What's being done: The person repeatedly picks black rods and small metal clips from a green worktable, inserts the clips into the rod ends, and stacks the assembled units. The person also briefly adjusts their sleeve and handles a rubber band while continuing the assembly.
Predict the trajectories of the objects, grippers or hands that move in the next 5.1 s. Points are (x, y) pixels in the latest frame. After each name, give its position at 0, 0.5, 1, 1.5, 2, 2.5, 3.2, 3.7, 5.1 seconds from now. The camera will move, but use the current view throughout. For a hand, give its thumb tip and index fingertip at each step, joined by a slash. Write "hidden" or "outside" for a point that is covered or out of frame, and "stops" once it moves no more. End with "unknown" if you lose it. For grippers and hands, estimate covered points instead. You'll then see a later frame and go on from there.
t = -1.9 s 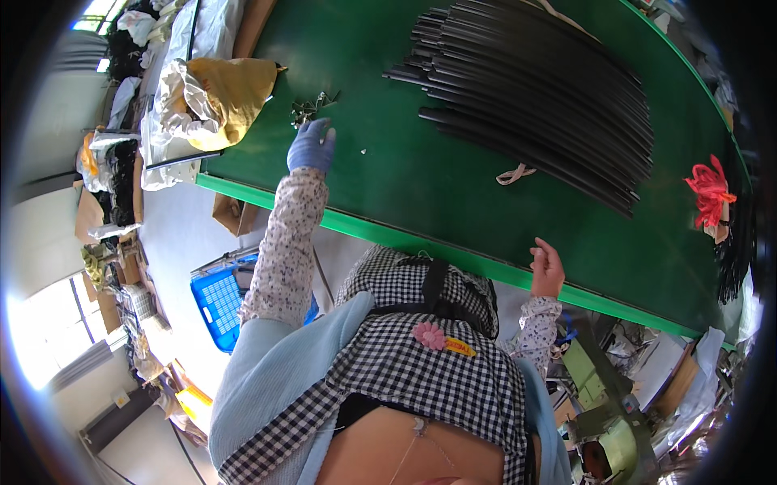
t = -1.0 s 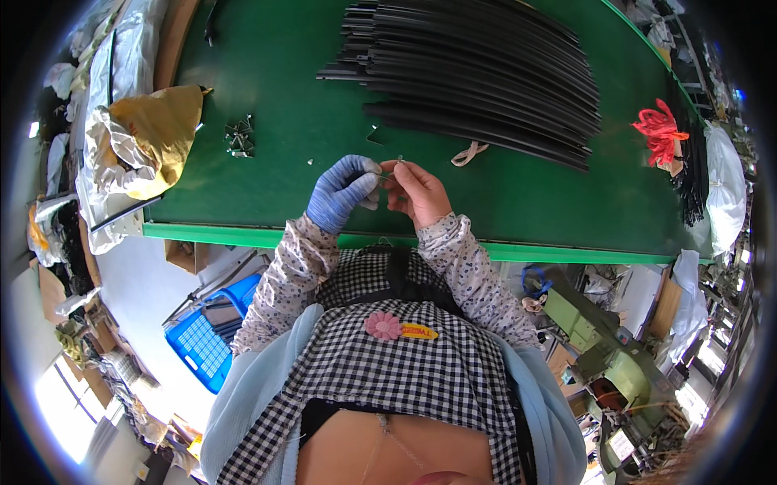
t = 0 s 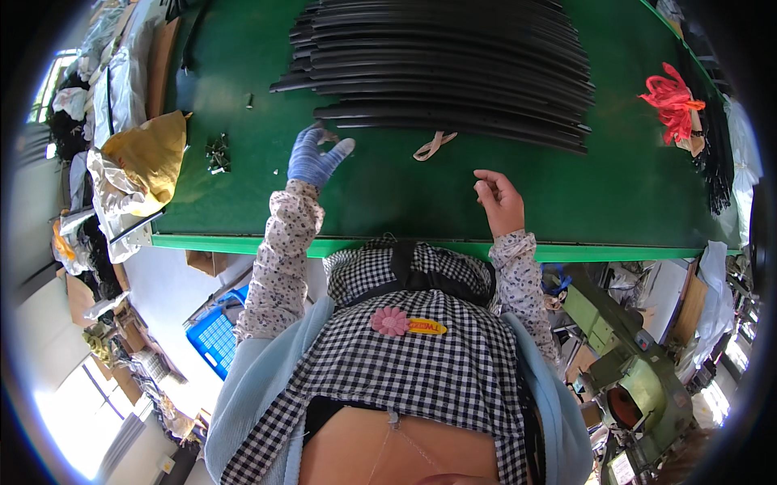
black rod: (452, 126) (476, 153) (647, 188) (435, 211) (429, 246) (426, 239) (409, 243) (415, 197) (470, 184)
small metal spring clip: (330, 137) (339, 177) (346, 189) (327, 174) (331, 230) (348, 209) hidden hidden hidden
small metal spring clip: (250, 101) (250, 101) (250, 101) (250, 101) (250, 101) (250, 101) (250, 101) (250, 101) (379, 175)
left hand: (348, 142)/(330, 134) (321, 174)/(334, 167) (327, 197)/(342, 179) (287, 182)/(314, 153) (301, 212)/(388, 193) (335, 187)/(393, 202) (354, 258)/(343, 229) (254, 172)/(266, 167) (373, 182)/(369, 171)
right hand: (477, 184)/(476, 173) (487, 153)/(464, 170) (678, 189)/(649, 163) (486, 250)/(489, 233) (481, 279)/(478, 258) (475, 267)/(468, 261) (478, 249)/(463, 254) (462, 214)/(464, 196) (384, 184)/(383, 169)

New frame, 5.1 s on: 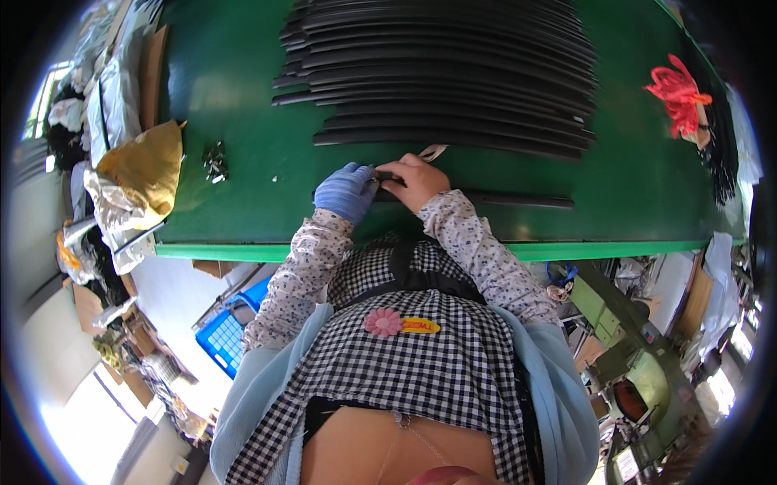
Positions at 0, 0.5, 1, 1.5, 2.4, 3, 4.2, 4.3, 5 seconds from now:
black rod: (449, 138) (449, 138) (447, 139) (603, 196) (441, 206) (438, 215) (446, 176) (438, 172) (438, 189)
small metal spring clip: (379, 177) (401, 176) (317, 143) (368, 176) (297, 206) hidden hidden hidden hidden
left hand: (373, 183)/(369, 172) (380, 178)/(387, 172) (301, 138)/(306, 139) (339, 170)/(353, 160) (309, 188)/(380, 151) (321, 181)/(382, 184) (293, 162)/(285, 145) (277, 162)/(264, 149) (217, 178)/(220, 176)
right hand: (385, 184)/(383, 169) (394, 190)/(398, 186) (489, 153)/(486, 150) (657, 180)/(633, 167) (504, 231)/(508, 253) (495, 237)/(488, 257) (475, 189)/(482, 183) (467, 182)/(475, 174) (434, 213)/(431, 178)

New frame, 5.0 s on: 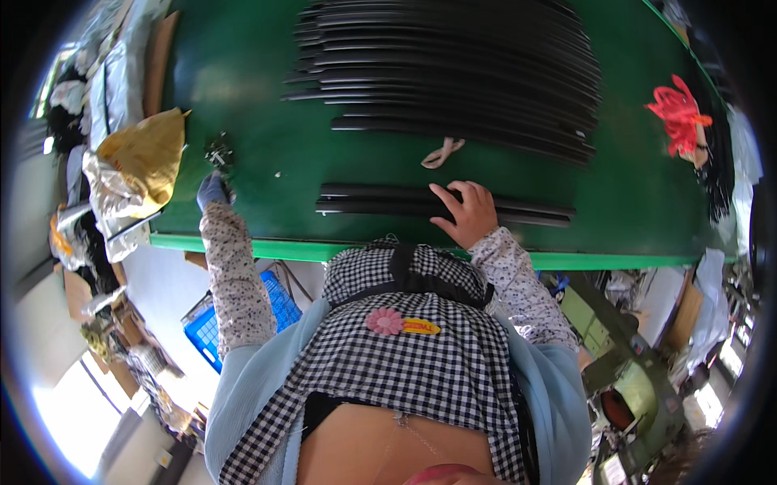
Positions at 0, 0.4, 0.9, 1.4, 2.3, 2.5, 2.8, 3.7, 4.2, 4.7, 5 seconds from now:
black rod: (444, 196) (474, 197) stops
black rod: (461, 132) (461, 132) (461, 132) (461, 132) (547, 187) (638, 167) (456, 177) (438, 223) (427, 218) (433, 175) (430, 175)
small metal spring clip: (227, 187) (280, 187) (415, 194) (421, 181) (359, 183) (349, 154) (332, 138) hidden hidden hidden hidden
left hand: (216, 169)/(220, 168) (373, 187)/(372, 166) (413, 216)/(414, 194) (429, 214)/(422, 184) (337, 168)/(352, 167) (317, 155)/(333, 148) (305, 151)/(316, 127) (337, 187)/(400, 190) (331, 189)/(385, 178) (245, 173)/(225, 169) (235, 174)/(224, 174)
right hand: (435, 219)/(435, 184) (378, 194)/(359, 198) (432, 170)/(404, 166) (429, 169)/(415, 214) (614, 181)/(603, 157) (634, 174)/(613, 148) (514, 204)/(511, 189) (499, 235)/(482, 224) (486, 230)/(473, 220) (433, 179)/(430, 164) (432, 175)/(426, 162)

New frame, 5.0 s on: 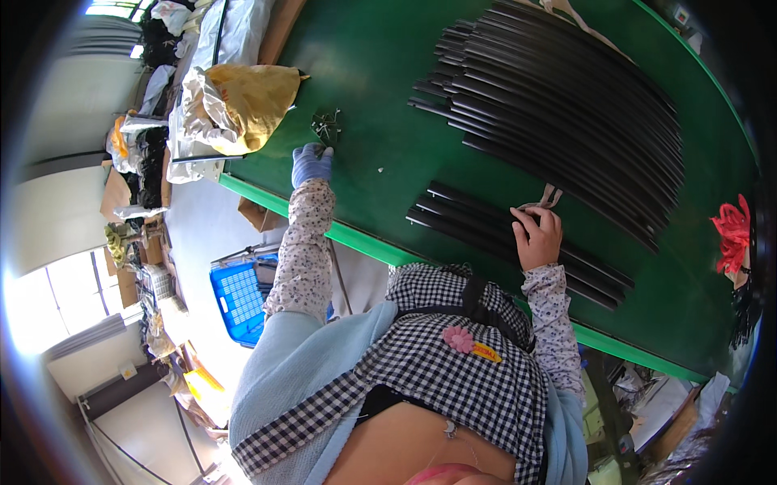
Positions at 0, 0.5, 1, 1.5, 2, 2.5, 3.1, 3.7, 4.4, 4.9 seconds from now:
black rod: (529, 226) (560, 235) (560, 235) (560, 235) (560, 235) (560, 235) (560, 235) (560, 235) hidden hidden
black rod: (567, 186) (567, 186) (567, 186) (568, 186) (565, 210) (541, 259) (536, 269) (534, 272) (544, 281) (544, 281)
small metal spring clip: (323, 150) (433, 206) (492, 216) (465, 157) (463, 158) (468, 232) hidden hidden hidden hidden
floral sleeve cover: hidden hidden hidden hidden hidden hidden hidden hidden (532, 291) (541, 247)
floral sleeve cover: hidden hidden hidden hidden hidden hidden hidden hidden (363, 265) (401, 216)
left hand: (330, 152)/(318, 147) (442, 201)/(448, 181) (483, 220)/(485, 213) (463, 150)/(463, 148) (451, 153)/(460, 148) (441, 214)/(504, 222) (460, 217)/(505, 220) (439, 262)/(444, 239) (516, 237)/(516, 222) (551, 136)/(547, 138)
right hand: (516, 224)/(516, 210) (484, 218)/(474, 212) (488, 232)/(499, 225) (521, 195)/(531, 179) (521, 206)/(548, 194) (513, 269)/(541, 245) (502, 272)/(531, 250) (489, 277)/(508, 245) (524, 149)/(515, 138) (544, 104)/(526, 107)

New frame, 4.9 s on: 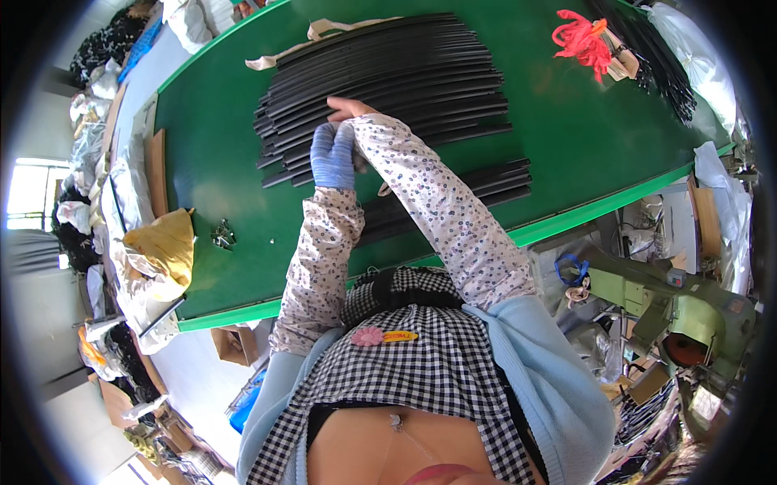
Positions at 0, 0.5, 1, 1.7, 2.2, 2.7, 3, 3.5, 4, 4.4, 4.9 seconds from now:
floral sleeve cover: (437, 206) (195, 110) (398, 163) (560, 134) (705, 158) (608, 145) stops
floral sleeve cover: (316, 267) (200, 242) (315, 229) (392, 194) (623, 164) (597, 139) stops
left hand: (348, 122)/(349, 126) (196, 100)/(203, 96) (372, 44)/(372, 40) (499, 148)/(500, 136) (391, 222)/(401, 209) (561, 233)/(556, 228) (518, 410)/(536, 402) outside outside outside (378, 45)/(366, 45)
right hand: (329, 107)/(328, 119) (406, 176)/(409, 128) (368, 186)/(380, 151) (528, 104)/(524, 111) (690, 121)/(692, 123) (596, 68)/(602, 78) (665, 76)/(664, 81) (369, 181)/(363, 166) (301, 353)/(291, 346) (283, 171)/(280, 146) (375, 124)/(376, 116)

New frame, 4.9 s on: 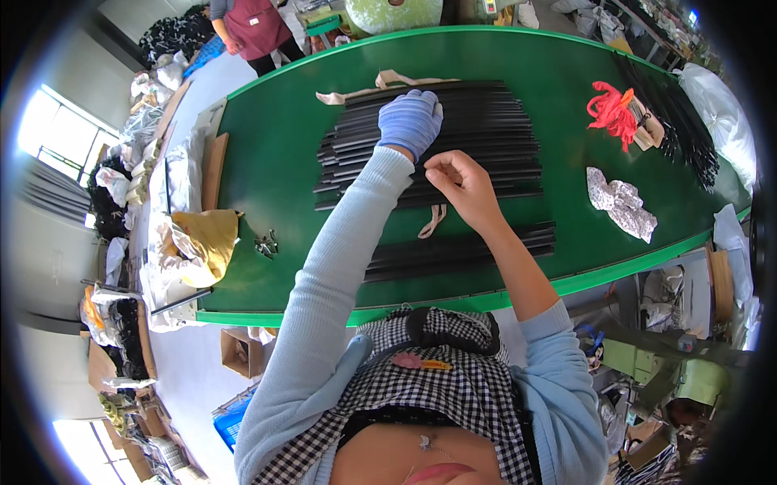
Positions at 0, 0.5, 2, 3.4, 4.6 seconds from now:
left hand: (437, 104)/(428, 102) (466, 115)/(451, 112) (454, 159)/(457, 149) (458, 136)/(460, 132) (485, 187)/(486, 178)
right hand: (428, 170)/(429, 164) (441, 176)/(443, 179) (471, 117)/(463, 114) (437, 210)/(433, 204) (576, 163)/(571, 171)

